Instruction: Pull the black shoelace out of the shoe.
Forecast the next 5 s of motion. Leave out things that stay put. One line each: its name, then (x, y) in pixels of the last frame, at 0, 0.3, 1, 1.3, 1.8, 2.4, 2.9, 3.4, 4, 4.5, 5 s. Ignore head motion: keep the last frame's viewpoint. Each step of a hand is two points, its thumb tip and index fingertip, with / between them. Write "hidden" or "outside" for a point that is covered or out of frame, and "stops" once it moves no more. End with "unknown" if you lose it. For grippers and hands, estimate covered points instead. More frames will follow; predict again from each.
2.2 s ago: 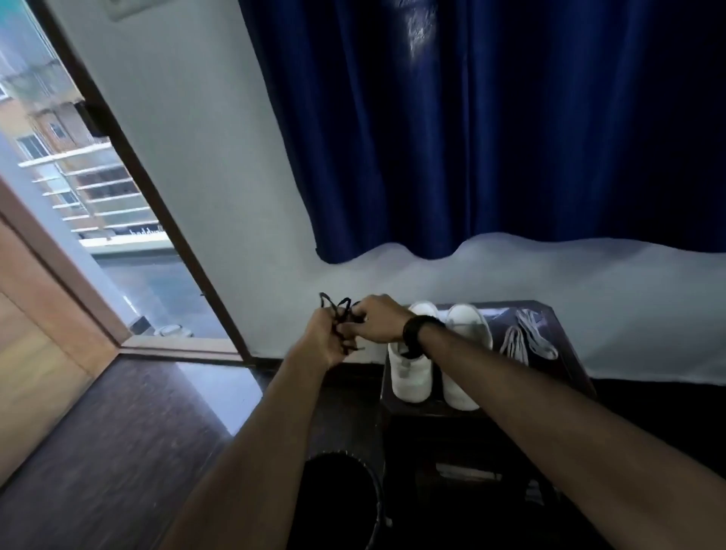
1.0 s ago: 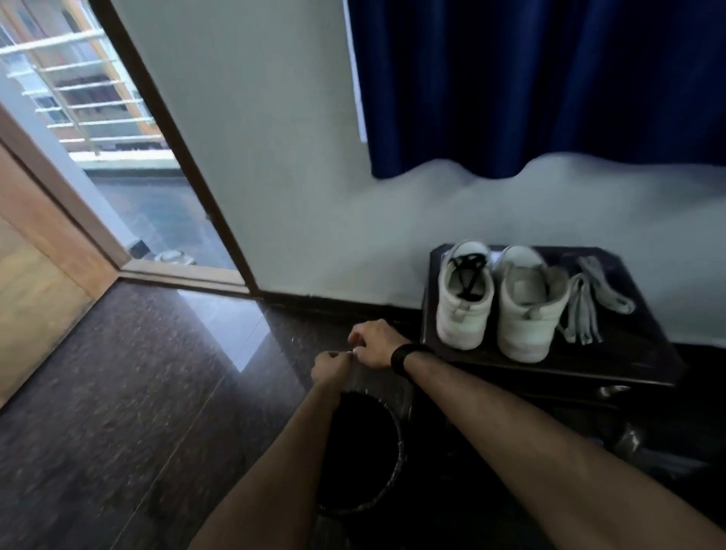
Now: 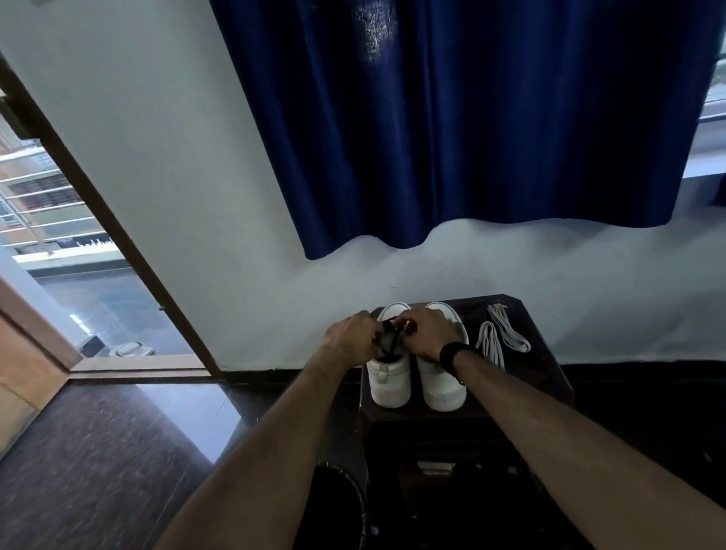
black shoelace: (391, 337) (380, 333) (398, 325) (399, 338) (398, 330) (401, 325) (403, 333) (404, 327) (404, 328) (385, 319) (397, 327)
left hand: (378, 344)/(378, 338) (364, 297)/(365, 304) (380, 323)/(381, 316) (395, 330)/(391, 328) (394, 345)/(390, 347) (399, 329)/(393, 337) (397, 332)/(401, 326) (402, 334)/(403, 338) (392, 317)/(398, 321) (342, 297)/(346, 302) (392, 336)/(393, 330)
right hand: (401, 337)/(396, 330) (402, 338)/(393, 328) (412, 277)/(403, 297) (439, 344)/(412, 342) (410, 338)/(406, 327) (413, 334)/(415, 313) (414, 328)/(422, 315) (421, 330)/(424, 317) (404, 325)/(425, 312) (408, 328)/(420, 315) (412, 328)/(414, 317)

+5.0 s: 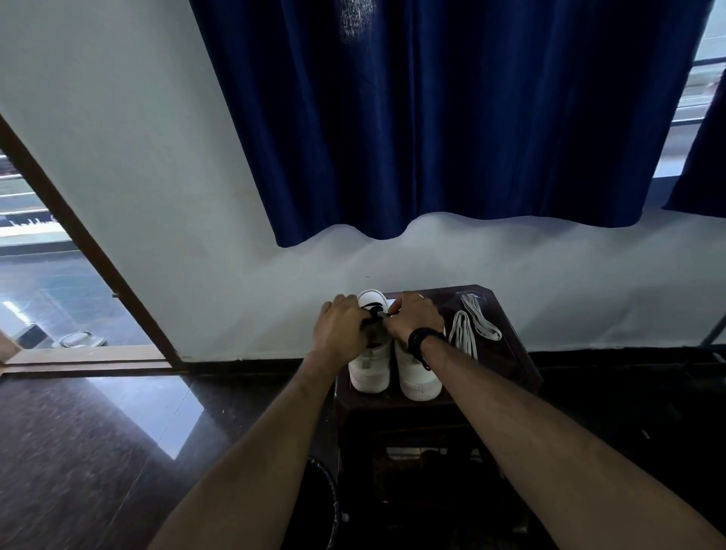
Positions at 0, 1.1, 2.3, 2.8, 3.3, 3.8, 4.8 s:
black shoelace: (373, 316) (351, 302) (355, 315) (356, 319) (355, 323) (372, 308) (370, 315)
left hand: (369, 325)/(370, 319) (289, 251)/(304, 267) (318, 310)/(325, 327) (347, 330)/(347, 331) (350, 326)/(348, 318) (353, 335)/(350, 312) (355, 308)/(353, 320)
right hand: (390, 316)/(392, 306) (384, 316)/(391, 311) (383, 311)/(384, 312) (356, 313)/(351, 313) (358, 315)/(361, 314) (389, 293)/(383, 284) (379, 318)/(364, 302)

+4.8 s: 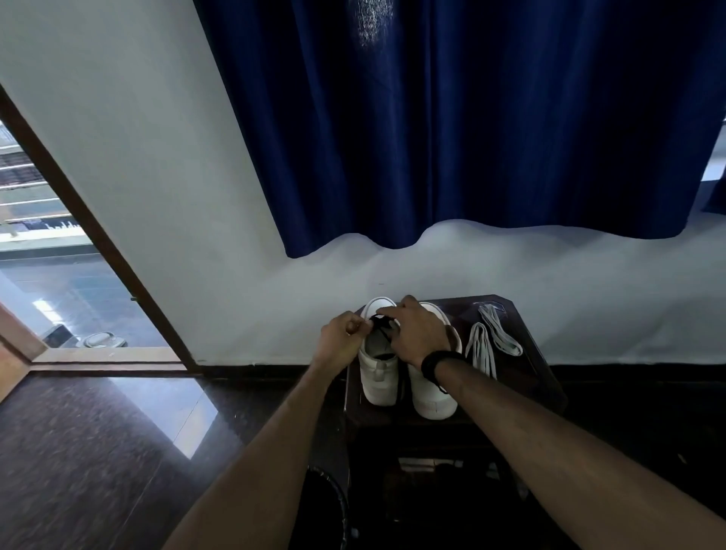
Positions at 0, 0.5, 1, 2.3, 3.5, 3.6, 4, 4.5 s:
black shoelace: (382, 325) (369, 339) (372, 342) (379, 324) (378, 323) (371, 334) (395, 320) (385, 322)
left hand: (367, 318)/(364, 330) (359, 321)/(365, 330) (358, 322)/(361, 324) (361, 326)/(361, 332) (359, 328)/(358, 332) (359, 331)/(361, 335) (360, 328)/(358, 323) (368, 343)/(378, 328)
right hand: (391, 330)/(376, 312) (375, 327)/(372, 324) (377, 325)/(365, 322) (401, 319)/(396, 318) (392, 321)/(372, 302) (377, 329)/(369, 328) (453, 269)/(445, 262) (391, 328)/(395, 327)

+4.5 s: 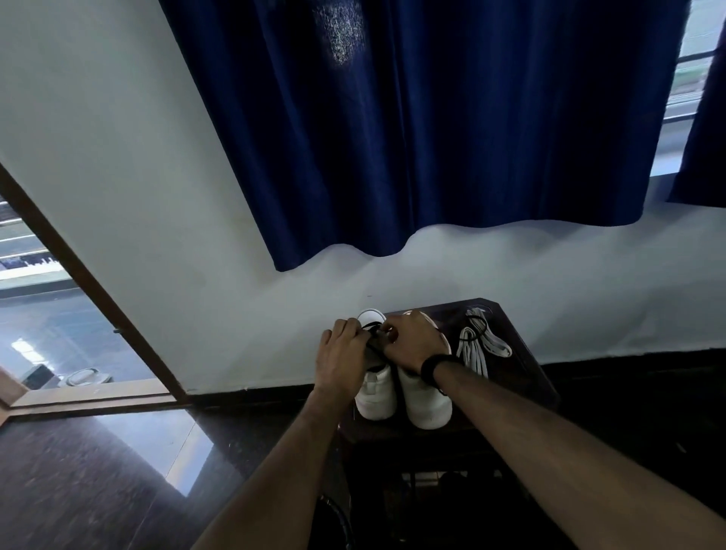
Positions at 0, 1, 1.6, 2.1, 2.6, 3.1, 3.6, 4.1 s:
black shoelace: (373, 333) (383, 336) (381, 345) (367, 329) (382, 345) (362, 332) (379, 343) (369, 336)
left hand: (357, 356)/(367, 341) (375, 344)/(380, 341) (373, 332)/(373, 345) (350, 304)/(361, 307) (379, 344)/(375, 342) (314, 313)/(307, 300) (373, 339)/(372, 338) (313, 306)/(321, 305)
right hand: (379, 339)/(383, 338) (391, 336)/(388, 332) (386, 334)/(387, 334) (390, 332)/(388, 333) (386, 337)/(389, 335) (393, 331)/(392, 336) stops

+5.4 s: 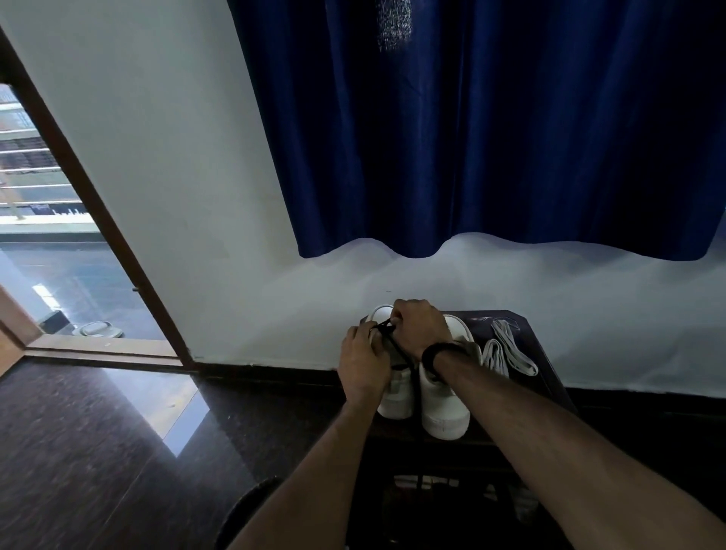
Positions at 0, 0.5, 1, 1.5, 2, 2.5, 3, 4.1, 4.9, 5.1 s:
black shoelace: (387, 330) (384, 335) (389, 327) (385, 333) (386, 329) (380, 335) (378, 343) (390, 327) (383, 329) (388, 325)
left hand: (374, 333)/(375, 323) (374, 334)/(370, 336) (379, 350)/(376, 346) (377, 322)/(363, 323) (371, 328)/(380, 325) (357, 326)/(368, 338) (370, 325)/(358, 327) (373, 332)/(367, 351) (373, 332)/(368, 344) (374, 330)/(366, 345)
right hand: (399, 320)/(398, 319) (390, 327)/(373, 324) (396, 309)/(393, 318) (387, 335)/(382, 321) (390, 321)/(385, 302) (388, 335)/(375, 329) (395, 332)/(381, 323) (412, 312)/(404, 286) (393, 320)/(378, 308) (405, 312)/(395, 312)

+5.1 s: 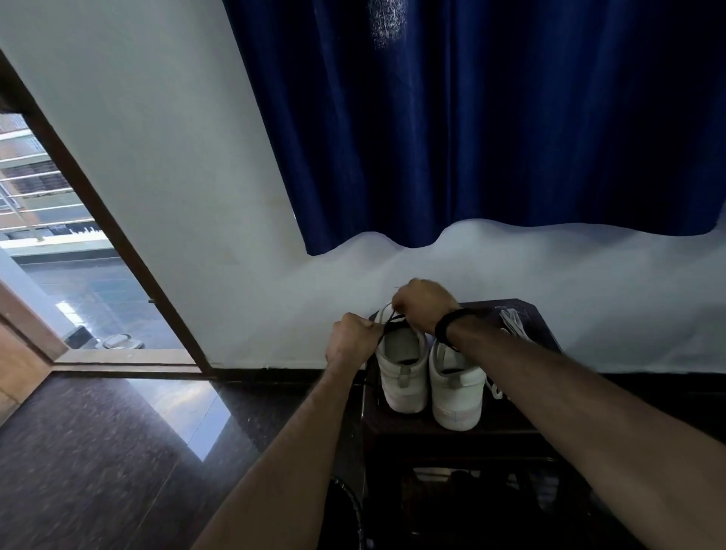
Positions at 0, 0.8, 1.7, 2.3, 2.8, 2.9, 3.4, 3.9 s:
black shoelace: (394, 321) (415, 316) (423, 321) (413, 320) (413, 318) (420, 325) (403, 321) (416, 319)
left hand: (381, 326)/(373, 342) (384, 320)/(374, 340) (408, 328)/(408, 326) (402, 307)/(397, 319) (407, 321)/(410, 307) (414, 331)/(407, 328) (360, 295)/(356, 279) (404, 318)/(403, 322)
right hand: (411, 307)/(400, 307) (445, 258)/(441, 258) (424, 328)/(418, 320) (426, 325)/(421, 323) (425, 327)/(425, 331) (422, 328)/(423, 332) (429, 324)/(424, 325) (429, 325)/(426, 327)

